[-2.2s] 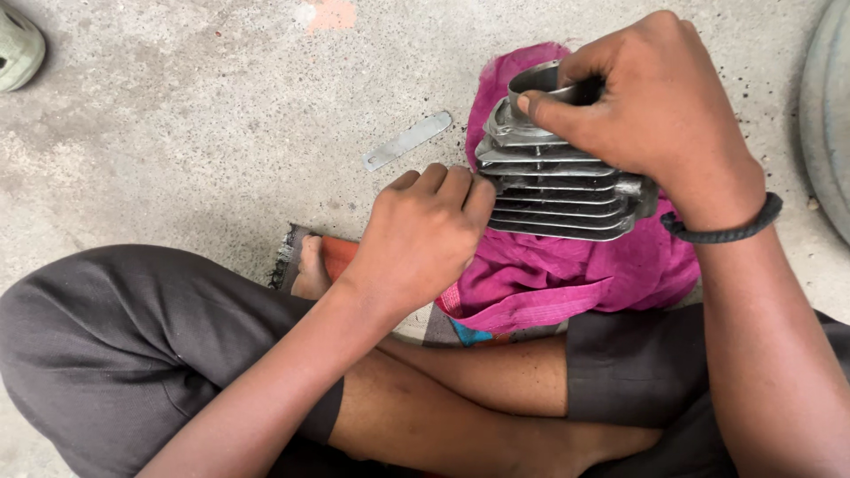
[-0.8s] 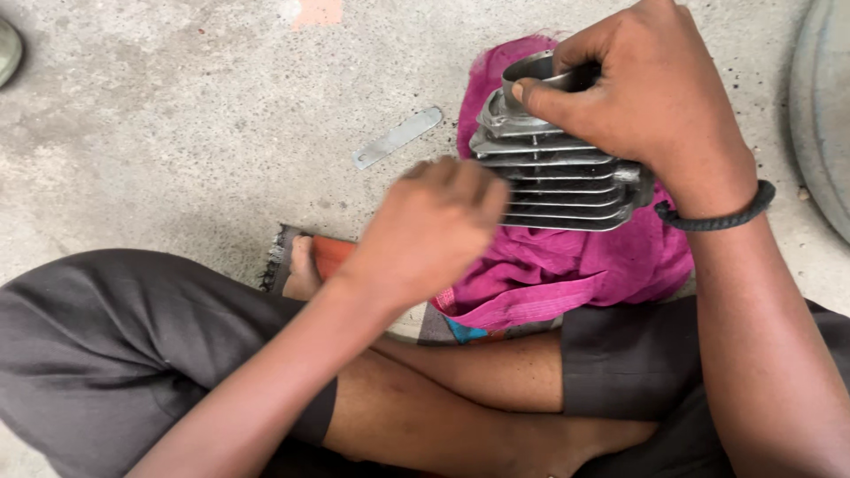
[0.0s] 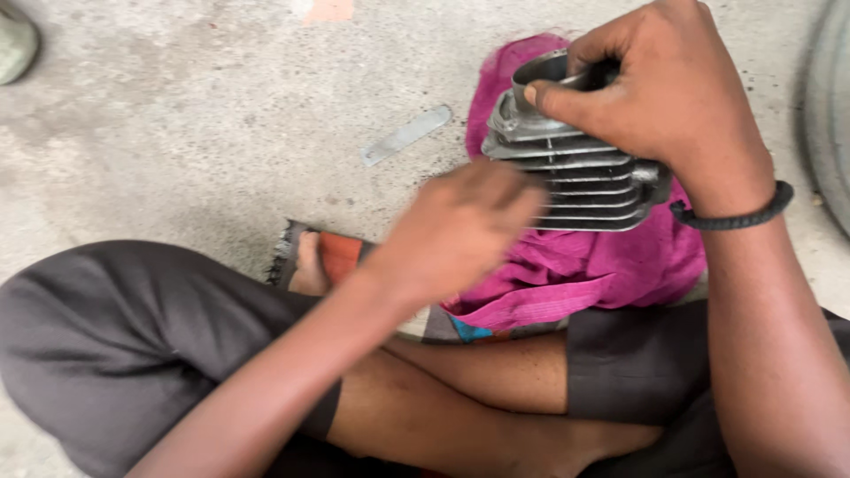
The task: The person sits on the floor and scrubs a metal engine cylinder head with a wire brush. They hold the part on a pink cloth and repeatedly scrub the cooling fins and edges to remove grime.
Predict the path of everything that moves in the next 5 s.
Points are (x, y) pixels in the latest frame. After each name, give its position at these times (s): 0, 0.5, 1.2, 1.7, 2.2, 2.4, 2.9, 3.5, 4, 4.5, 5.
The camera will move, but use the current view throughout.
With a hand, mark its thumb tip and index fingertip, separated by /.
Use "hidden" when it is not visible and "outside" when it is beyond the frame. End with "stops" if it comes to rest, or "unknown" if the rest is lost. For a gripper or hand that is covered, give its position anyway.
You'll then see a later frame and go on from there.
small dark wire brush: (518, 181) (531, 182) (563, 181) (520, 182) (514, 172) (534, 178) (544, 172) (568, 176) (563, 181) (551, 180) (544, 173)
left hand: (496, 215)/(505, 200) (478, 219)/(506, 193) (505, 209)/(532, 182) (480, 214)/(509, 179) (478, 206)/(506, 171) (486, 210)/(516, 171) (521, 202)/(532, 171) (525, 210)/(543, 170) (516, 227)/(535, 183) (524, 220)/(539, 182) (499, 222)/(521, 175)

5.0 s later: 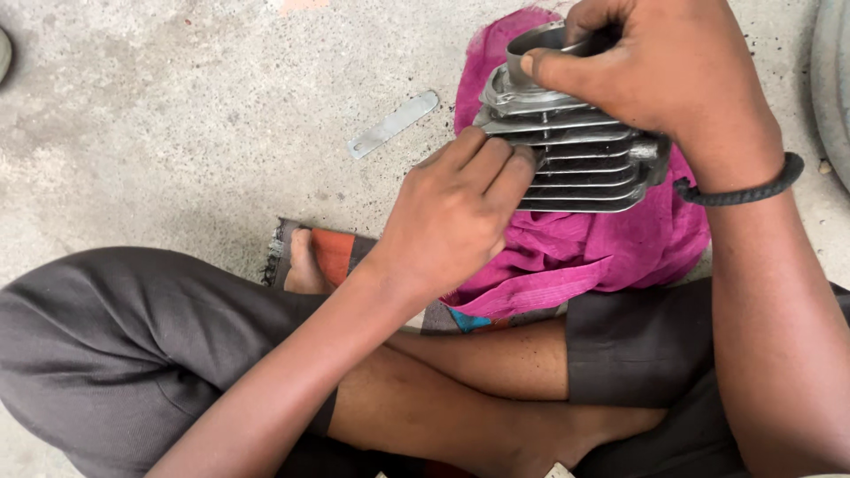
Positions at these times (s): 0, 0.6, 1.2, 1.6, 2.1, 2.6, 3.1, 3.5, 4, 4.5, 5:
finned metal engine cylinder: (568, 126) (561, 131) (537, 133) (544, 131) (538, 135) (534, 138) (530, 139) (529, 135) (533, 136) (517, 135) (535, 129)
small dark wire brush: (539, 157) (531, 155) (528, 158) (492, 143) (491, 155) (531, 165) (501, 168) (487, 160) hidden hidden hidden
left hand: (494, 210)/(516, 160) (482, 194)/(509, 152) (480, 199)/(509, 155) (448, 187)/(469, 146) (449, 188)/(480, 145) (497, 219)/(520, 159) (476, 221)/(496, 159) (472, 234)/(486, 166) (490, 227)/(509, 178) (486, 223)/(516, 168) (466, 200)/(488, 149)
right hand: (531, 64)/(578, 43) (529, 61)/(571, 44) (505, 50)/(554, 53) (515, 39)/(558, 56) (506, 51)/(553, 53) (493, 59)/(538, 57) (492, 59)/(537, 61) (493, 62)/(539, 58) (496, 62)/(541, 55) (490, 55)/(519, 48) outside/(558, 33)

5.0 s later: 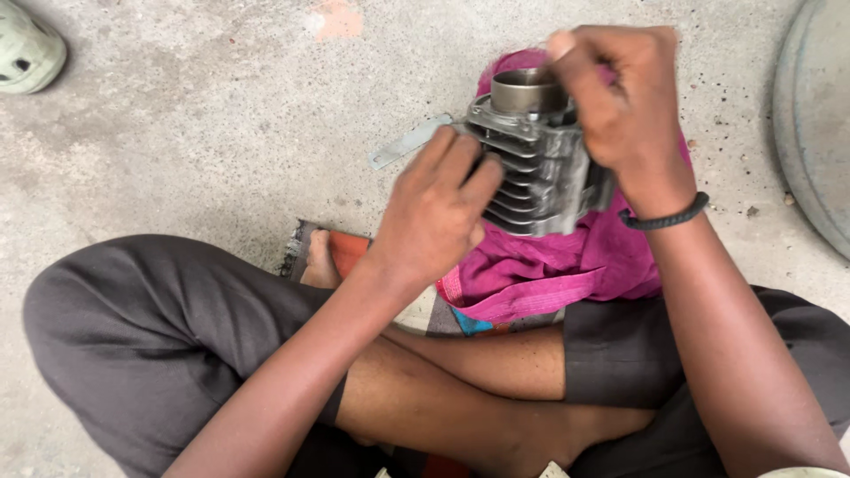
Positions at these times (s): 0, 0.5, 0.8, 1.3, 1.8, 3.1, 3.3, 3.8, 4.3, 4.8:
finned metal engine cylinder: (535, 154) (524, 161) (530, 158) (536, 159) (540, 162) (527, 158) (525, 161) (523, 161) stops
small dark wire brush: hidden (477, 180) (501, 183) (510, 187) (520, 192) (533, 182) hidden hidden hidden hidden
left hand: (473, 215)/(494, 169) (448, 217)/(464, 189) (472, 212)/(494, 179) (473, 231)/(492, 196) (500, 203)/(503, 189) (498, 230)/(523, 189) (487, 226)/(505, 191) (491, 232)/(518, 193) (485, 225)/(501, 195) (488, 225)/(504, 195)
right hand: (552, 44)/(555, 74) (553, 44)/(551, 88) (560, 39)/(552, 79) (571, 29)/(571, 38) (570, 30)/(555, 62) (540, 101)/(529, 98) (530, 112)/(524, 105) (530, 119)/(526, 106) (528, 121)/(523, 104) (526, 119)/(518, 101)

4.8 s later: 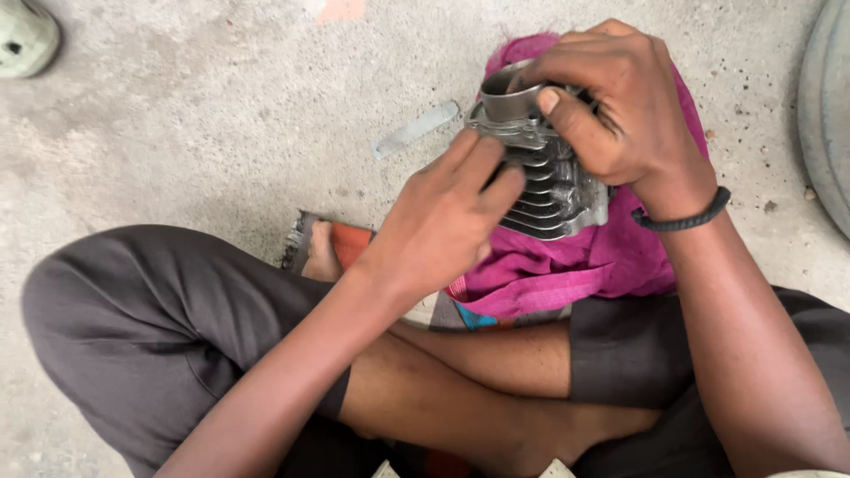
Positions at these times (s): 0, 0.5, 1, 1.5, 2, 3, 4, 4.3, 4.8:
small dark wire brush: hidden hidden hidden hidden (499, 169) (501, 161) (494, 158) (526, 175) (502, 163)
left hand: (498, 222)/(515, 190) (506, 227)/(521, 198) (498, 208)/(506, 192) (504, 244)/(517, 220) (502, 177)/(501, 156) (464, 190)/(505, 155) (466, 180)/(499, 150) (488, 172)/(503, 154) (471, 176)/(485, 155)
right hand: (540, 110)/(531, 90) (539, 106)/(533, 91) (550, 92)/(539, 74) (540, 92)/(537, 74) (543, 84)/(532, 65) (541, 77)/(533, 70) (548, 73)/(537, 60) (555, 72)/(542, 62) (541, 72)/(531, 60)

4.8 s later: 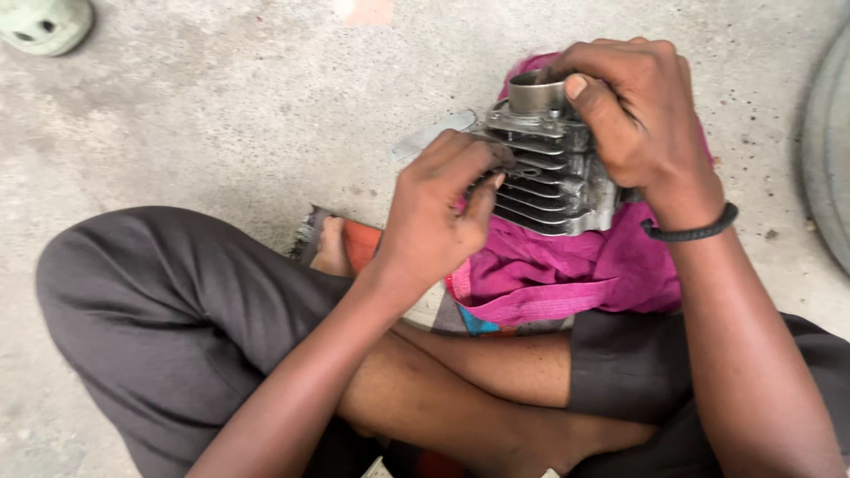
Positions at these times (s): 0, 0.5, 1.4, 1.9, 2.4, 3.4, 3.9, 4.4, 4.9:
small dark wire brush: (519, 169) (544, 178) (515, 167) hidden hidden hidden hidden hidden hidden
left hand: (488, 179)/(504, 159) (495, 219)/(528, 178) (482, 209)/(508, 162) (493, 225)/(517, 192) (507, 230)/(527, 195) (503, 216)/(514, 197) (514, 223)/(529, 201) (521, 233)/(537, 199) (515, 224)/(528, 205)
right hand: (564, 85)/(554, 74) (559, 87)/(554, 79) (554, 98)/(550, 86) (549, 100)/(546, 88) (546, 96)/(549, 89) (543, 100)/(548, 88) (550, 103)/(543, 86) (564, 94)/(552, 87) (543, 99)/(546, 87)

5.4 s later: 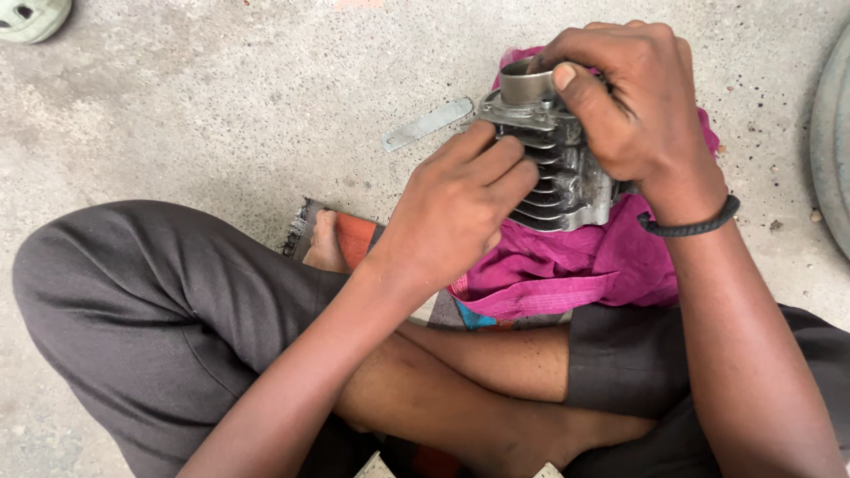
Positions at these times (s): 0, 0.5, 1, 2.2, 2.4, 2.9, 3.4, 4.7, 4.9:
small dark wire brush: hidden hidden hidden (531, 177) (526, 174) (528, 167) (523, 173) (525, 166) (557, 184)
left hand: (498, 211)/(516, 186) (486, 209)/(509, 174) (495, 211)/(518, 181) (484, 208)/(517, 183) (486, 202)/(520, 171) (483, 192)/(515, 171) (478, 194)/(512, 174) (490, 180)/(525, 164) (512, 193)/(543, 180)

